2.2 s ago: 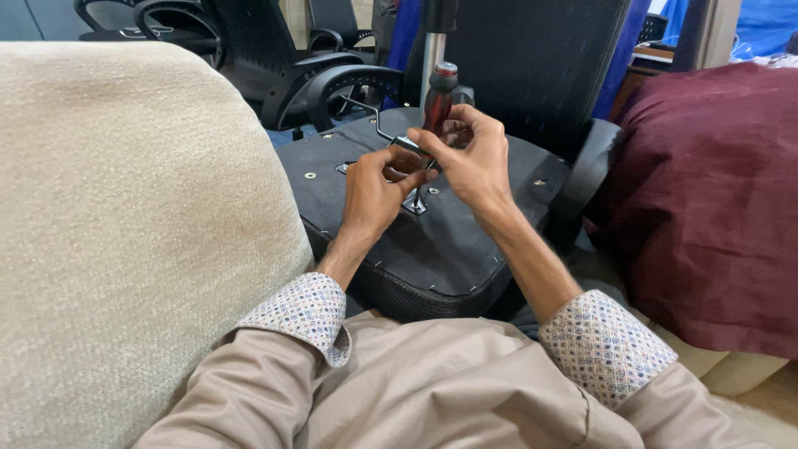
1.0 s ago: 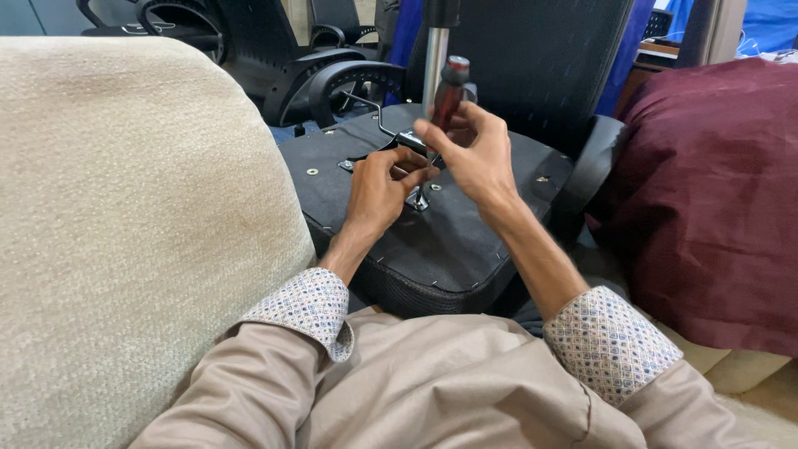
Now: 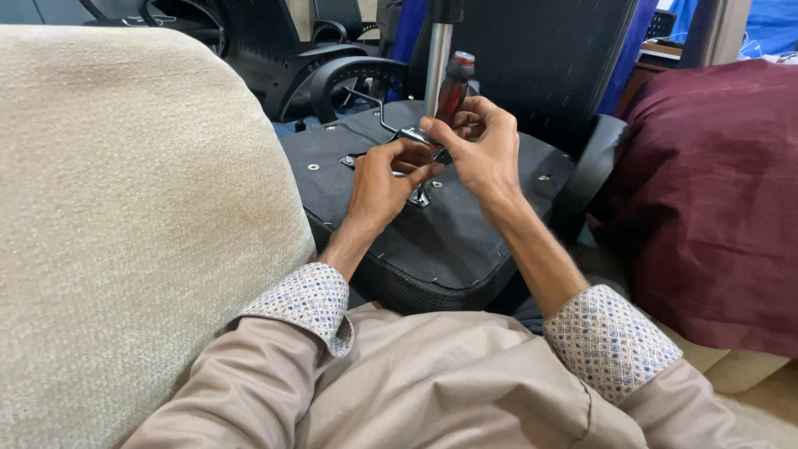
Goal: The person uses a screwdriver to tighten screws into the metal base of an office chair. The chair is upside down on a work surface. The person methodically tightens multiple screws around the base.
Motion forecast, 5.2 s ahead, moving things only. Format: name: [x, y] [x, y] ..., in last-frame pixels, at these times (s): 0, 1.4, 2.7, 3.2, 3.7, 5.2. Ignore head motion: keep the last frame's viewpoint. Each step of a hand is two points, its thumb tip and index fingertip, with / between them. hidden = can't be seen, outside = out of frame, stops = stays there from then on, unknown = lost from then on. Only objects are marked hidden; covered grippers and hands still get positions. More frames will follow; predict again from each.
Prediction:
red and black screwdriver: [444, 120] [445, 123] [528, 120] [563, 133] [548, 128] [582, 121]
small metal screw: hidden hidden [498, 168] hidden hidden [529, 204]
left hand: [439, 168]/[431, 152] [438, 171]/[432, 156] [449, 201]/[433, 150] [498, 179]/[501, 157] [502, 175]/[503, 172] [533, 200]/[534, 189]
right hand: [430, 127]/[445, 119] [420, 123]/[462, 107] [536, 91]/[557, 89] [565, 104]/[596, 82] [541, 125]/[567, 96] [582, 108]/[607, 81]

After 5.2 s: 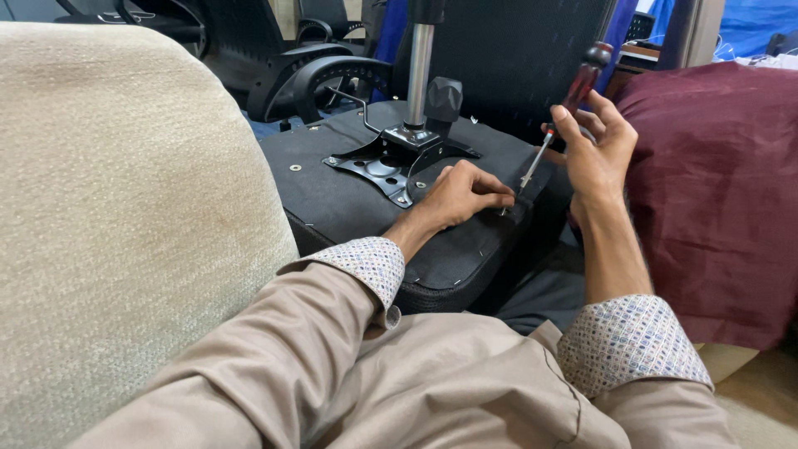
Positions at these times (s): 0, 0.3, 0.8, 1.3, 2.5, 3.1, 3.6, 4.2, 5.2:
red and black screwdriver: [556, 126] [553, 123] [545, 127] [550, 125] [544, 125] [549, 126] [535, 126] stops
left hand: [510, 202]/[511, 192] [507, 208]/[507, 192] [509, 207]/[508, 193] [525, 177]/[520, 166] [522, 175]/[526, 169] [525, 180]/[521, 169] [523, 180]/[513, 162] [525, 175]/[520, 161] [520, 178]/[519, 172]
right hand: [556, 113]/[580, 88] [552, 109]/[570, 85] [543, 117]/[572, 93] [531, 112]/[558, 105] [550, 102]/[548, 88] [539, 105]/[541, 98] [525, 124]/[541, 109] [531, 120]/[540, 107] [539, 107]/[542, 93]

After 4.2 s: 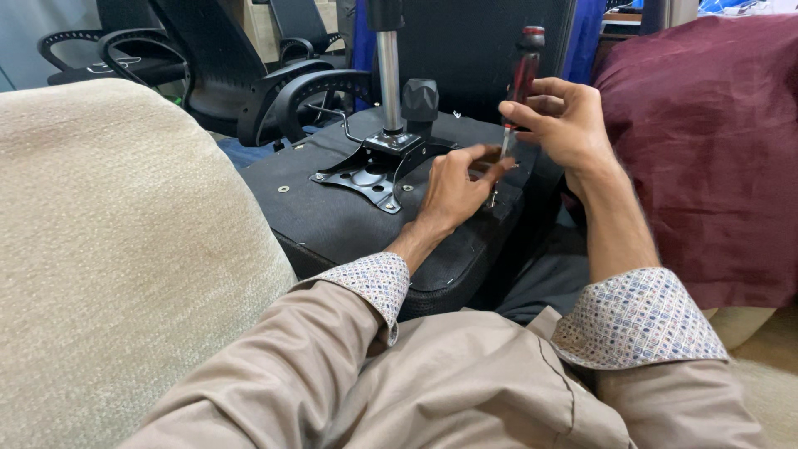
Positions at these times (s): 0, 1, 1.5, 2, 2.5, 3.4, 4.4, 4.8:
left hand: [510, 164]/[505, 150] [507, 167]/[505, 161] stops

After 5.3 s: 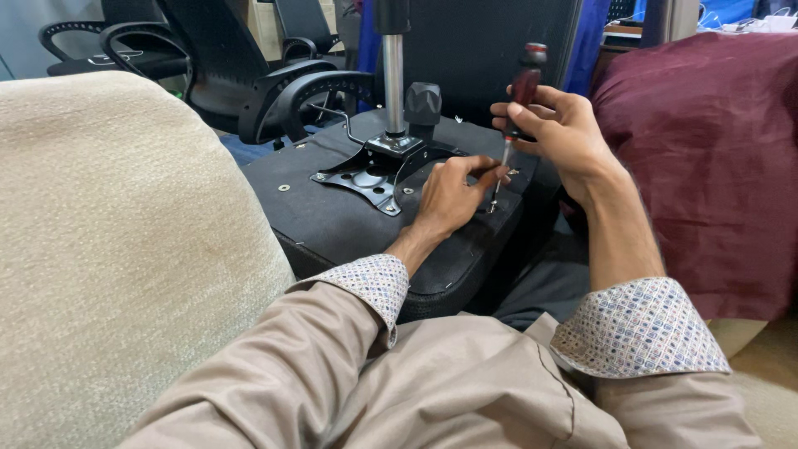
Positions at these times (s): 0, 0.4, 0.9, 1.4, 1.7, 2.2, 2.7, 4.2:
right hand: [511, 107]/[512, 90] [508, 107]/[513, 94] [510, 103]/[513, 86] [515, 101]/[521, 80] [511, 112]/[524, 91] [501, 111]/[515, 94] [503, 121]/[518, 104] [502, 120]/[517, 103]

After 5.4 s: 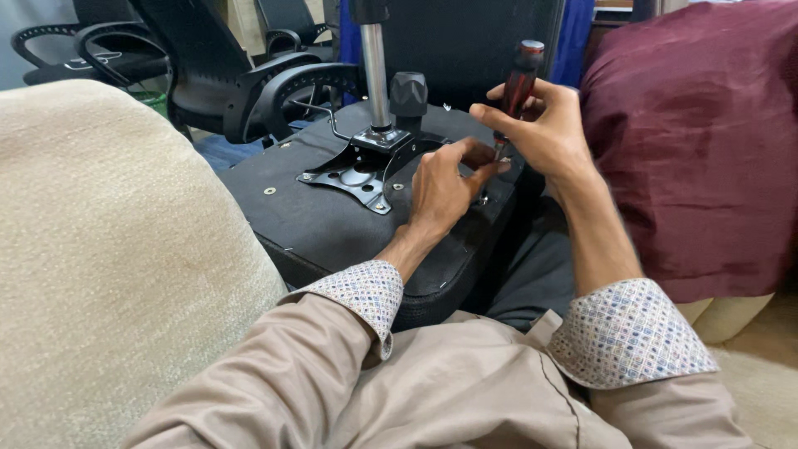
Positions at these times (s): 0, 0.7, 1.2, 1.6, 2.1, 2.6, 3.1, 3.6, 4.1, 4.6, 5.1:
right hand: [479, 115]/[496, 98] [500, 89]/[511, 63] [501, 89]/[502, 72] [492, 94]/[504, 77] [494, 94]/[502, 74] [491, 91]/[501, 75] [495, 93]/[501, 79] [491, 101]/[498, 87] [491, 98]/[500, 81] [485, 115]/[502, 97] [491, 116]/[514, 94]

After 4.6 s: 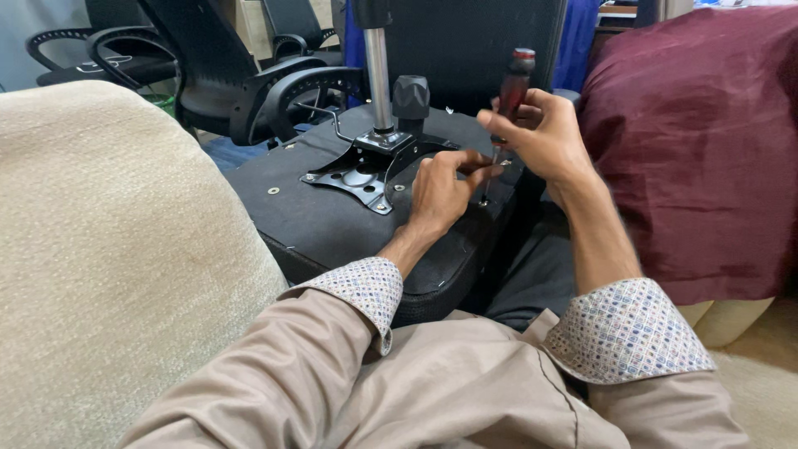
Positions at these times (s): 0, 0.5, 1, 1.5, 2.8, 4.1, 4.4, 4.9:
left hand: [493, 170]/[495, 167] [498, 174]/[493, 171] [494, 171]/[490, 165] [496, 174]/[491, 169] [492, 166]/[491, 162] [509, 135]/[493, 118] [507, 131]/[494, 115] [518, 140]/[500, 112]
right hand: [485, 121]/[502, 104] [491, 122]/[514, 101] [494, 118]/[510, 102] [482, 125]/[499, 109] [493, 105]/[498, 83] [500, 93]/[514, 56] [497, 88]/[514, 56] [495, 87]/[515, 75]

